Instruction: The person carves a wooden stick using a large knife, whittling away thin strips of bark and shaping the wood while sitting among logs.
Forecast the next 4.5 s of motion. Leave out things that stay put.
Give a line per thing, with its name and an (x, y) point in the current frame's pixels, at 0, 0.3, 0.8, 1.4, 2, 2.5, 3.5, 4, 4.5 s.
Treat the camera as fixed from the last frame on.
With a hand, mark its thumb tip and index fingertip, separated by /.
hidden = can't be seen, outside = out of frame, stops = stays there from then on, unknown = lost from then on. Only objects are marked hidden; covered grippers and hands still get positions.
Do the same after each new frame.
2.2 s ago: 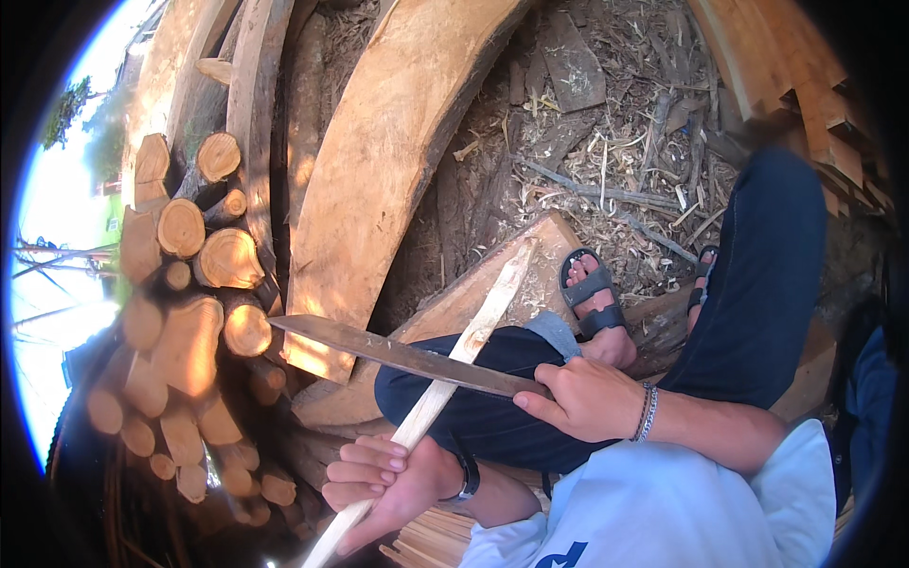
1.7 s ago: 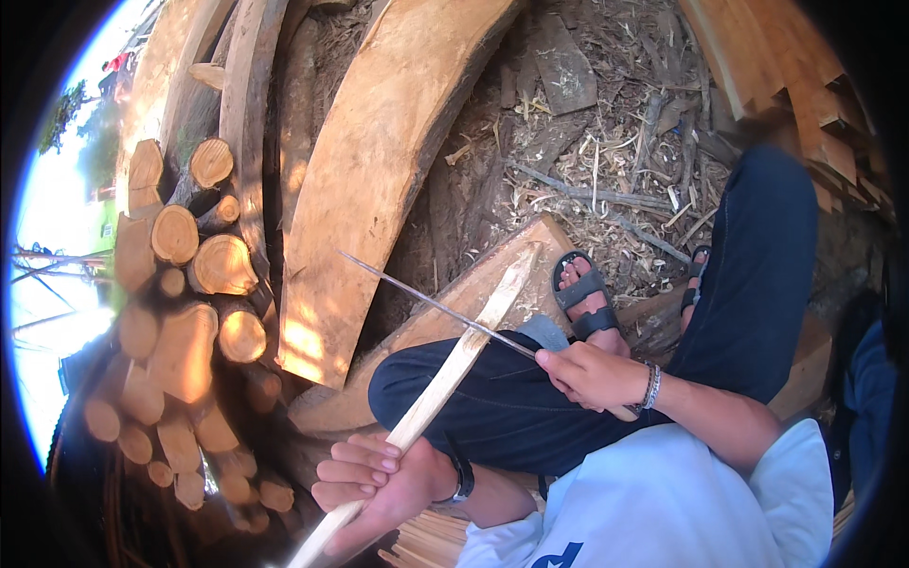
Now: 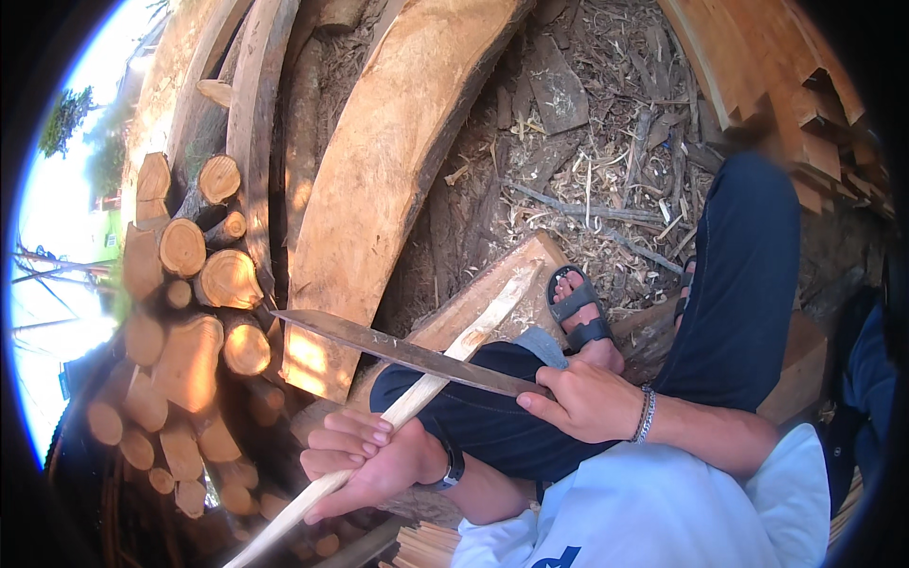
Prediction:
long pale wooden stick: (405, 406) (397, 412) (273, 285) (283, 205) (297, 205) (289, 268) (278, 230) (271, 225) (272, 215)
large knife with wooden handle: (443, 366) (483, 324) (486, 267) (474, 247) (484, 228) (478, 270) (493, 266) (507, 270) (494, 247)
left hand: (307, 520)/(352, 464) (300, 516)/(349, 455) (207, 304)/(280, 282) (218, 207)/(287, 203) (233, 198)/(305, 200) (214, 265)/(283, 257) (221, 223)/(284, 219) (217, 218)/(275, 214) (222, 208)/(277, 208)
right hand: (528, 391)/(562, 394) (543, 355)/(572, 363) (522, 272)/(547, 312) (502, 262)/(523, 298) (520, 242)/(524, 294) (534, 301)/(547, 333) (529, 290)/(539, 322) (530, 297)/(550, 314) (547, 269)/(549, 315)

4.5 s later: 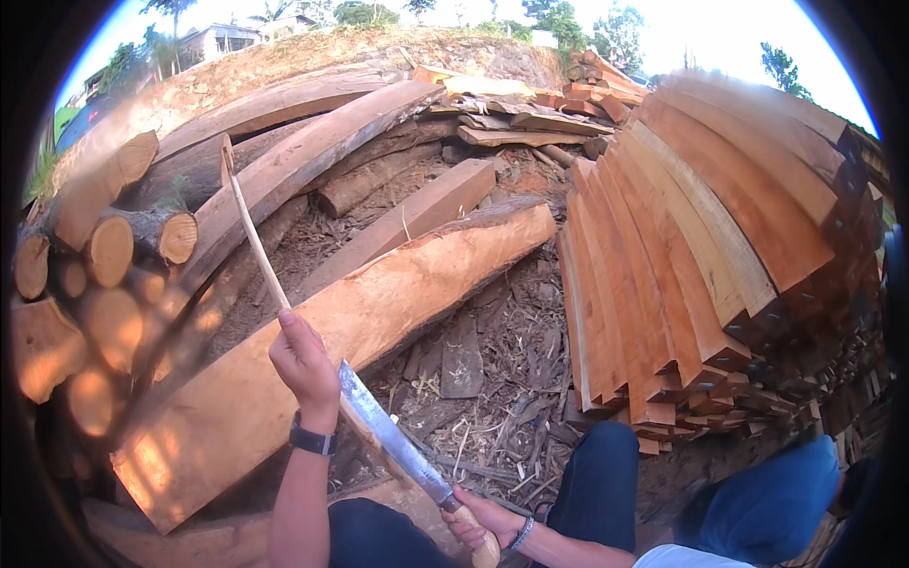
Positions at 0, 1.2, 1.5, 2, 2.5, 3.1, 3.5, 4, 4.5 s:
long pale wooden stick: (311, 355) (311, 379) (309, 384) (304, 376) (305, 379) (301, 385) (299, 417) (302, 504) (340, 533)
large knife with wooden handle: (416, 464) (392, 449) (396, 465) (402, 470) (401, 454) (407, 452) (391, 463) (381, 503) (373, 516)
left hand: (279, 312)/(310, 352) (269, 332)/(303, 368) (264, 335)/(300, 372) (263, 334)/(296, 370) (265, 335)/(299, 371) (250, 342)/(289, 379) (237, 382)/(286, 408) (199, 516)/(259, 505) outside/(304, 554)
right hand: (454, 488)/(450, 519) (432, 482)/(435, 511) (431, 503)/(444, 521) (434, 495)/(439, 519) (437, 485)/(437, 515) (445, 493)/(454, 519) (436, 514)/(445, 529) (434, 542)/(440, 537) (436, 557)/(450, 561)

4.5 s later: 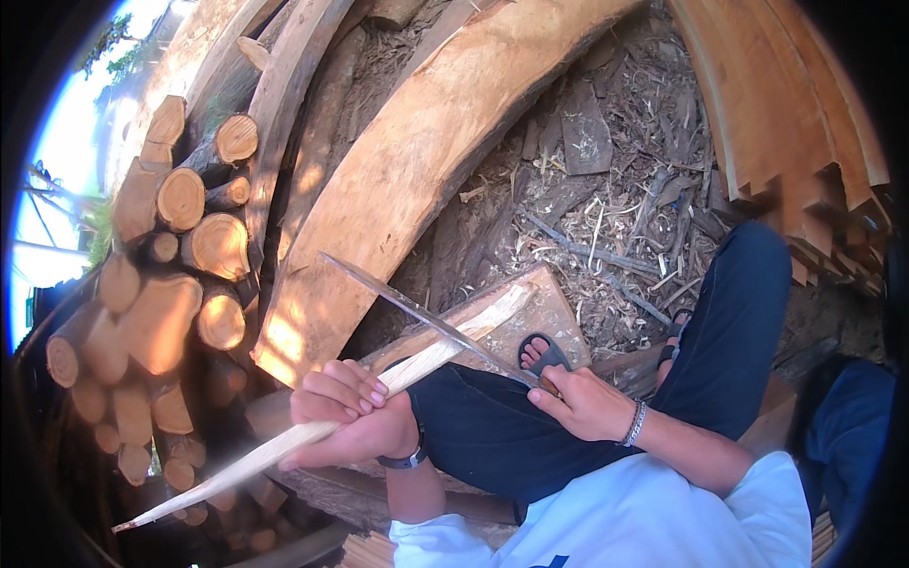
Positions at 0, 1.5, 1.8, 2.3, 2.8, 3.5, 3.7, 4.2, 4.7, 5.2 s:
long pale wooden stick: (384, 386) (353, 184) (354, 166) (320, 237) (426, 413) (463, 428) stops
large knife with wooden handle: (464, 341) (533, 237) (514, 256) (505, 264) (477, 348) (455, 387) (471, 380) (459, 370) (460, 385) (467, 382)
left hand: (276, 475)/(341, 418) (286, 143)/(355, 166) (292, 124)/(353, 152) (268, 254)/(362, 247) (334, 528)/(391, 462) outside/(424, 507) outside/(416, 508) unknown
right hand: (531, 394)/(552, 396) (588, 299)/(575, 340) (580, 314)/(574, 352) (568, 349)/(571, 377) (556, 413)/(578, 402) (554, 415)/(575, 405) (548, 422)/(576, 419) (554, 408)/(577, 419) stops

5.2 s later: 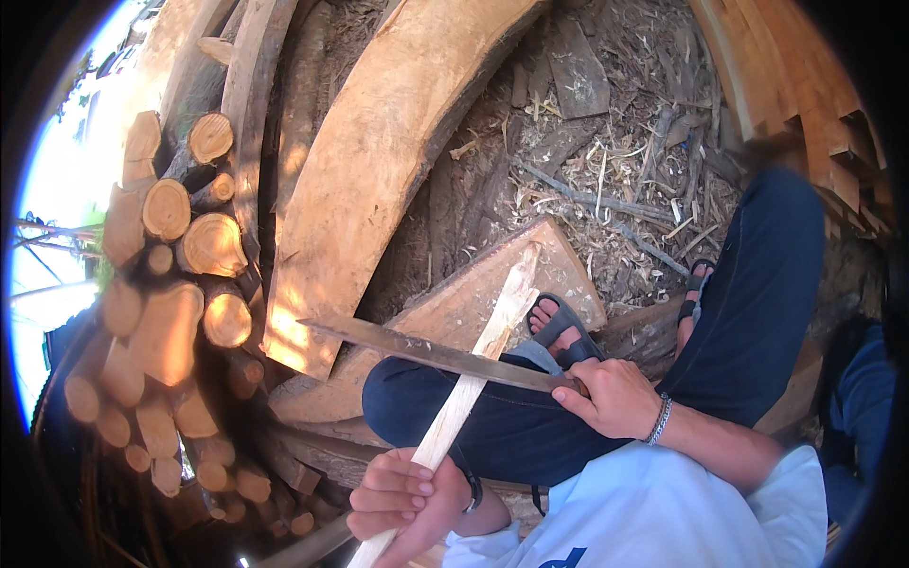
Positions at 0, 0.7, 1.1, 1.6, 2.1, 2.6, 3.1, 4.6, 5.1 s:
large knife with wooden handle: (466, 364) (462, 363) (446, 376) (467, 358) (463, 354) (457, 355) (481, 335) (470, 350) (452, 374)
right hand: (558, 394)/(591, 396) (555, 398)/(585, 399) (556, 399)/(587, 399) (559, 394)/(591, 397) (571, 387)/(593, 393) (562, 388)/(591, 389) (564, 374)/(593, 377) (557, 383)/(583, 385) (560, 388)/(586, 388)

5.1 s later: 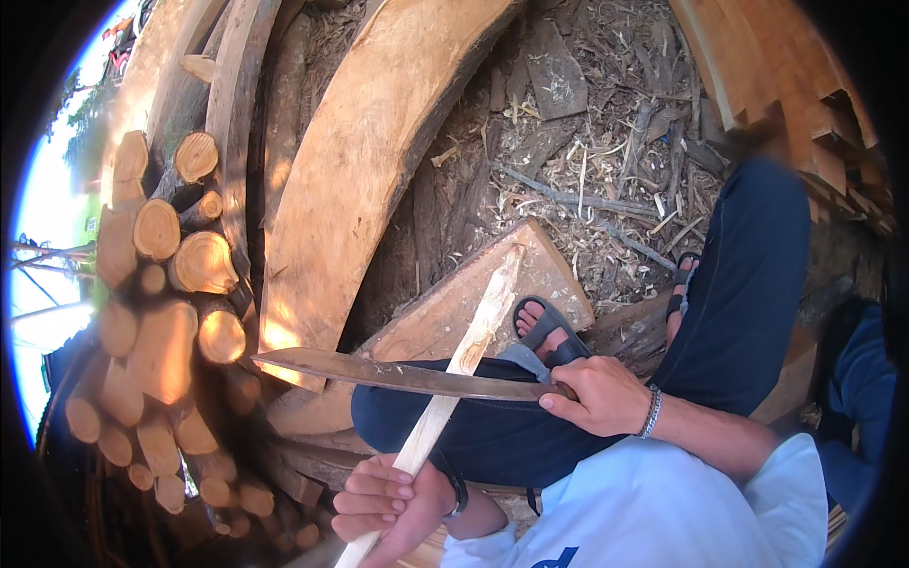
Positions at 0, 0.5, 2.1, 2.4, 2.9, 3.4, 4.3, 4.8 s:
long pale wooden stick: (429, 425) (432, 425) (428, 425) (429, 425) (427, 427) (431, 425) (424, 417) (358, 386)
large knife with wooden handle: (438, 382) (456, 363) (453, 366) (452, 360) (453, 368) (479, 341) (486, 323) (508, 296)
left hand: outside/(382, 522) outside/(383, 524) outside/(379, 521) outside/(380, 520) outside/(377, 520) outside/(376, 518) (339, 564)/(369, 505) (246, 492)/(307, 427)
right hand: (544, 391)/(572, 390) (550, 384)/(574, 385) (550, 385)/(579, 387) (551, 383)/(576, 385) (545, 388)/(573, 388) (553, 371)/(579, 378) (553, 366)/(581, 364) (562, 324)/(570, 372)

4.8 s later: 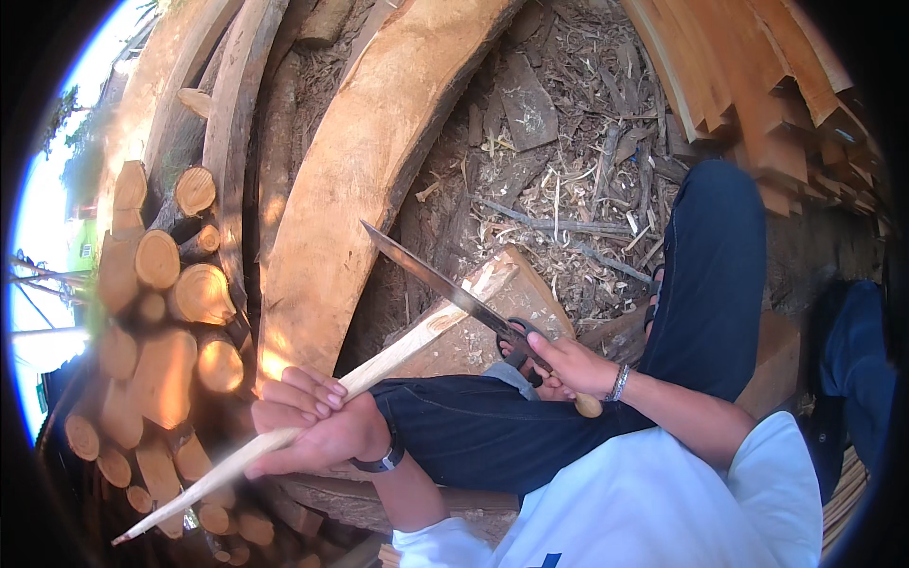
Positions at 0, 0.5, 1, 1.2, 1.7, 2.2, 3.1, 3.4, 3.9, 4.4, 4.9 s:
long pale wooden stick: (348, 386) (285, 196) (274, 196) (273, 205) (266, 215) (266, 221) (256, 236) (249, 234) (251, 235) stops
large knife with wooden handle: (483, 314) (501, 273) (527, 292) (488, 238) (462, 239) (460, 234) (482, 258) (478, 279) (482, 283) (485, 286) (485, 240)
left hand: (247, 479)/(304, 422) (201, 181)/(270, 186) (205, 181)/(271, 184) (204, 191)/(271, 192) (203, 200)/(272, 201) (204, 207)/(268, 209) (195, 224)/(259, 223) stops
right hand: (533, 335)/(546, 380) (546, 304)/(564, 342) (545, 302)/(563, 338) (541, 286)/(557, 327) (523, 290)/(544, 331) (523, 290)/(542, 331) (535, 301)/(550, 340) (529, 321)/(545, 354) (530, 320)/(549, 355) (531, 319)/(546, 355) (545, 280)/(550, 331)

